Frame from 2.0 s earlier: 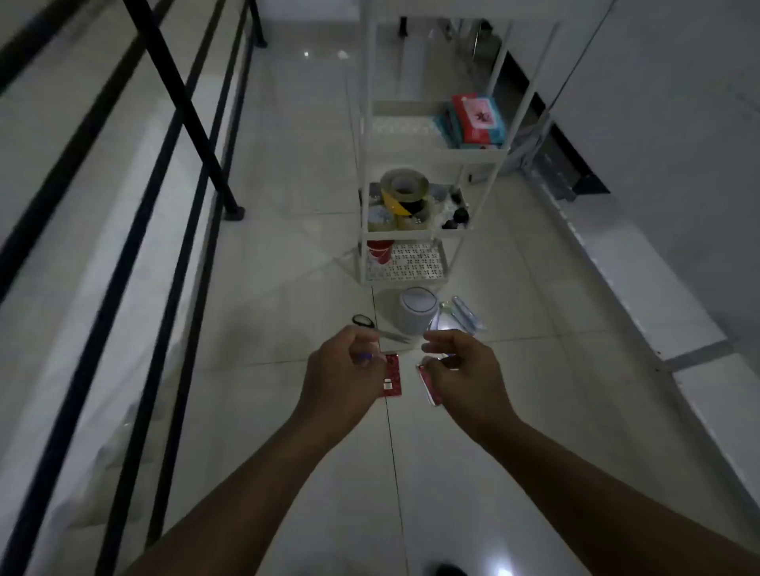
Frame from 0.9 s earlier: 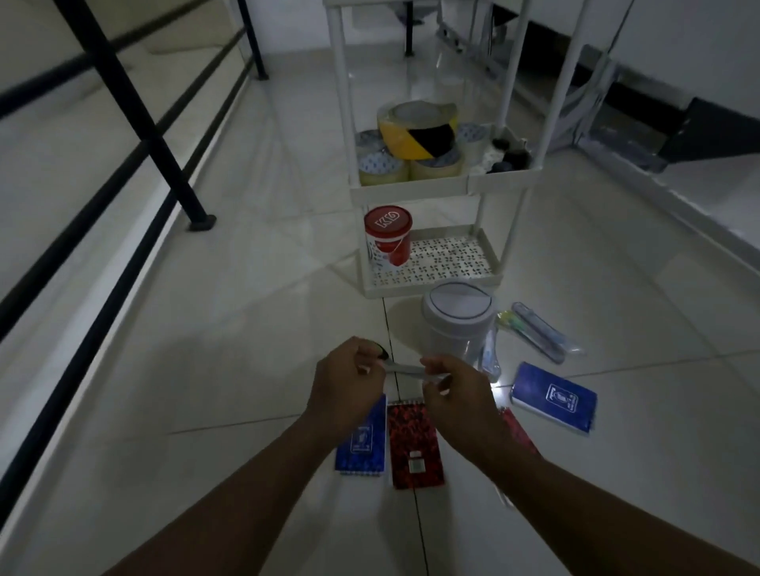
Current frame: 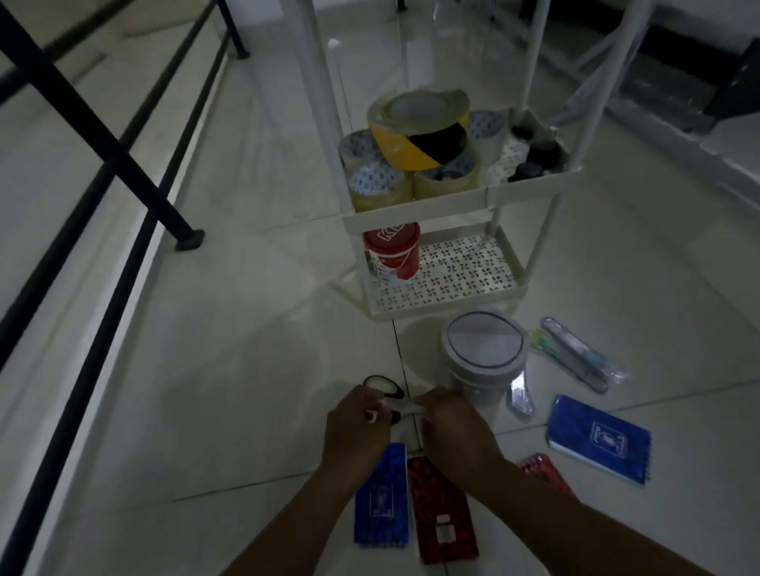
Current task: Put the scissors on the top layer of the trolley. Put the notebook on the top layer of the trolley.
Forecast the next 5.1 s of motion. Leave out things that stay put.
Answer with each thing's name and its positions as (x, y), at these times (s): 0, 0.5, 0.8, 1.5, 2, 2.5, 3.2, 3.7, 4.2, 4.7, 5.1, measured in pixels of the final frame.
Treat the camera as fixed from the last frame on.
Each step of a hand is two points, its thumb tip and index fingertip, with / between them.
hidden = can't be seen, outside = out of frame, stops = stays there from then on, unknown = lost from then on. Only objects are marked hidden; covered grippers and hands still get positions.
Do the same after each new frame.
black and yellow scissors: (404, 406) (402, 400) (405, 408) (451, 441) (531, 189) outside outside outside hidden hidden hidden
left hand: (383, 405)/(389, 401) (380, 404)/(383, 394) (370, 427)/(373, 420) (406, 448)/(401, 429) (459, 228)/(436, 198) outside outside outside outside (550, 137)/(538, 122) (556, 402)/(557, 401)
right hand: (426, 420)/(409, 408) (420, 414)/(407, 411) (426, 415)/(412, 413) (464, 450)/(443, 425) (649, 234)/(574, 186) outside outside outside outside (600, 125)/(549, 83) (629, 352)/(585, 318)

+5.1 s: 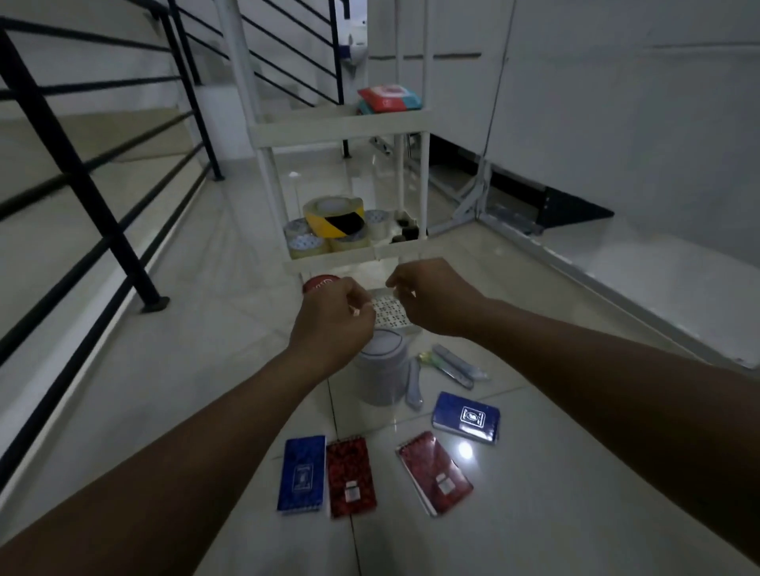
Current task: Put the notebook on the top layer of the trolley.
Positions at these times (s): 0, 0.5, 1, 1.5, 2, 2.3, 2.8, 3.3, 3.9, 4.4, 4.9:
blue spiral notebook: (303, 474) (303, 474) (303, 474) (303, 474) (304, 466) (304, 470) (303, 458) (292, 324) (220, 29) (248, 49) (258, 24)
red patterned notebook: (350, 476) (350, 476) (350, 476) (350, 476) (349, 472) (351, 471) (353, 458) (353, 327) (302, 38) (301, 57) (303, 50)
left hand: (367, 305)/(369, 306) (353, 397)/(355, 396) (317, 440)/(321, 432) (309, 463)/(313, 423) (305, 468)/(305, 436) (303, 467)/(303, 439) (307, 447)/(307, 437) (287, 312)/(288, 307) (233, 48)/(231, 33) (249, 61)/(247, 44) (244, 37)/(243, 28)
right hand: (404, 289)/(390, 280) (378, 385)/(366, 375) (342, 437)/(335, 422) (343, 459)/(342, 440) (347, 452)/(347, 431) (346, 449)/(346, 429) (348, 433)/(349, 426) (361, 311)/(357, 307) (324, 33)/(313, 10) (322, 52)/(318, 32) (304, 65)/(315, 60)

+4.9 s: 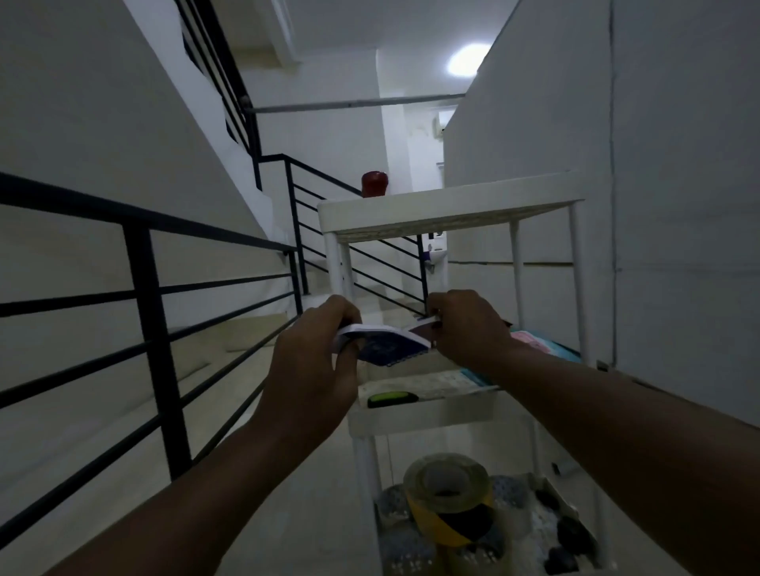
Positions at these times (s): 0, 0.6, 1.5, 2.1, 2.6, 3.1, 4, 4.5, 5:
blue spiral notebook: (385, 344) (404, 350) (411, 339) (388, 379) (400, 382) stops
red patterned notebook: (424, 325) (395, 377) (413, 387) stops
left hand: (361, 337)/(361, 332) (382, 344)/(383, 340) (407, 353)/(394, 307) (401, 396)/(396, 347) (513, 531)/(518, 542) outside outside outside outside
right hand: (419, 332)/(435, 327) (434, 365)/(428, 350) (424, 328)/(418, 321) (403, 378)/(401, 367) (548, 446)/(521, 434) outside outside outside outside

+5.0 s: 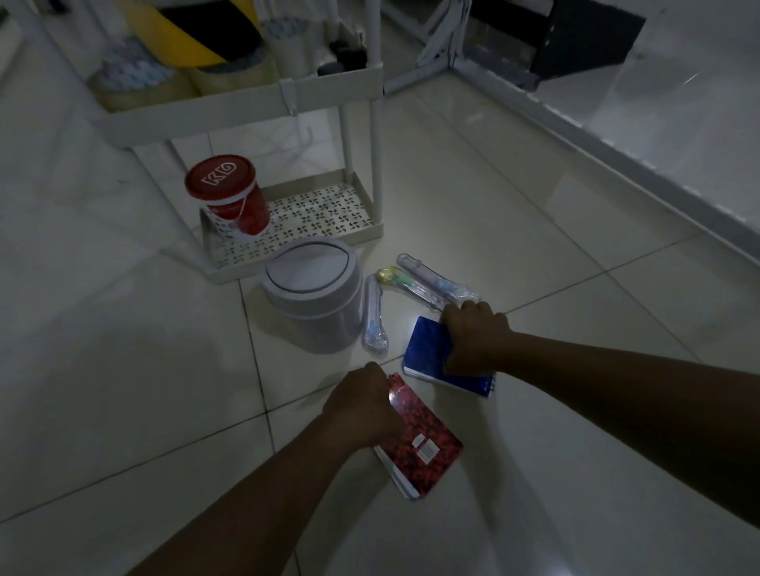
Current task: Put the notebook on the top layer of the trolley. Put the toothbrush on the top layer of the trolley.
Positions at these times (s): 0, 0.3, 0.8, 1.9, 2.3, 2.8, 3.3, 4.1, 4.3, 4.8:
red patterned notebook: (416, 438) (408, 434) (365, 266) hidden hidden hidden outside outside stops
blue spiral notebook: (446, 357) (451, 360) (464, 251) outside outside outside outside stops
left hand: (397, 414)/(386, 398) (382, 389)/(381, 394) (330, 249)/(345, 247) unknown
right hand: (442, 367)/(445, 321) (455, 351)/(440, 322) (491, 219)/(462, 205) outside outside unknown

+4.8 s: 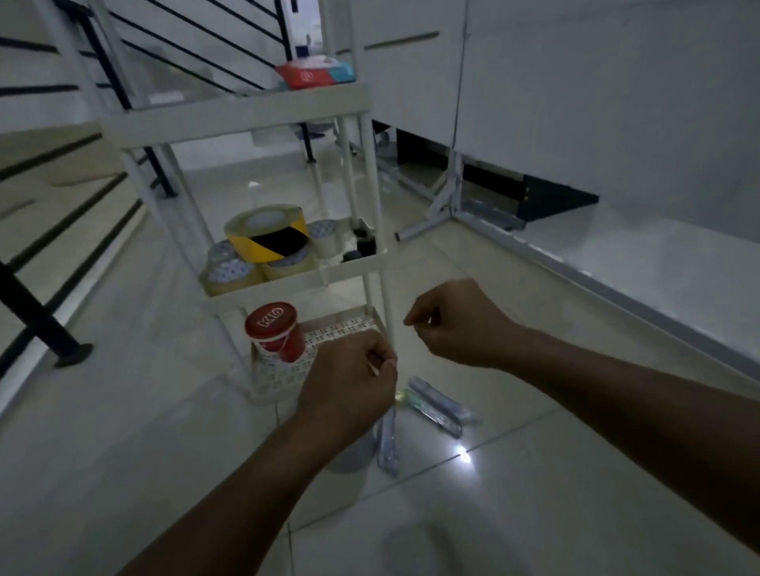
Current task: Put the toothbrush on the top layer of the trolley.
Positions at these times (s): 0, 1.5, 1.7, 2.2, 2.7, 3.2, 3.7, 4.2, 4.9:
blue toothbrush in clear case: (388, 439) (400, 413) (393, 397) (275, 230) (185, 55) (166, 23) (259, 86) hidden hidden
blue toothbrush in clear case: (442, 400) (439, 390) (433, 371) (366, 225) (232, 4) (236, 80) hidden hidden hidden
left hand: (391, 361)/(397, 367) (410, 452)/(400, 434) (409, 439)/(395, 421) (303, 284)/(279, 268) (215, 106)/(190, 96) (193, 74)/(175, 60) (279, 71)/(244, 58) (256, 35)/(236, 58) (319, 345)/(331, 346)
right hand: (424, 325)/(406, 323) (451, 413)/(447, 405) (447, 398)/(440, 383) (387, 259)/(379, 242) (242, 29)/(254, 33) (239, 87)/(247, 72) outside outside/(279, 6) (405, 295)/(399, 302)

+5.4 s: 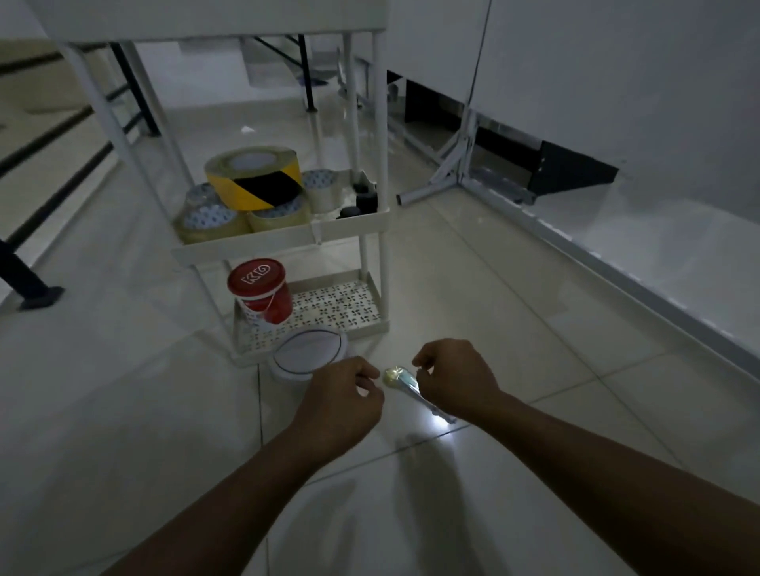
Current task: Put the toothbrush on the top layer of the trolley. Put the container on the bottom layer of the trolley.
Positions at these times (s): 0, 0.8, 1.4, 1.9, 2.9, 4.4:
green toothbrush in clear case: (418, 394) (410, 375) (336, 140) outside outside hidden
left hand: (378, 386)/(382, 373) (378, 378)/(378, 357) (263, 177)/(270, 166) (194, 11)/outside (225, 106)/outside (254, 388)/(249, 348)
right hand: (418, 373)/(413, 361) (418, 394)/(414, 378) (358, 192)/(346, 175) outside outside (289, 403)/(296, 328)

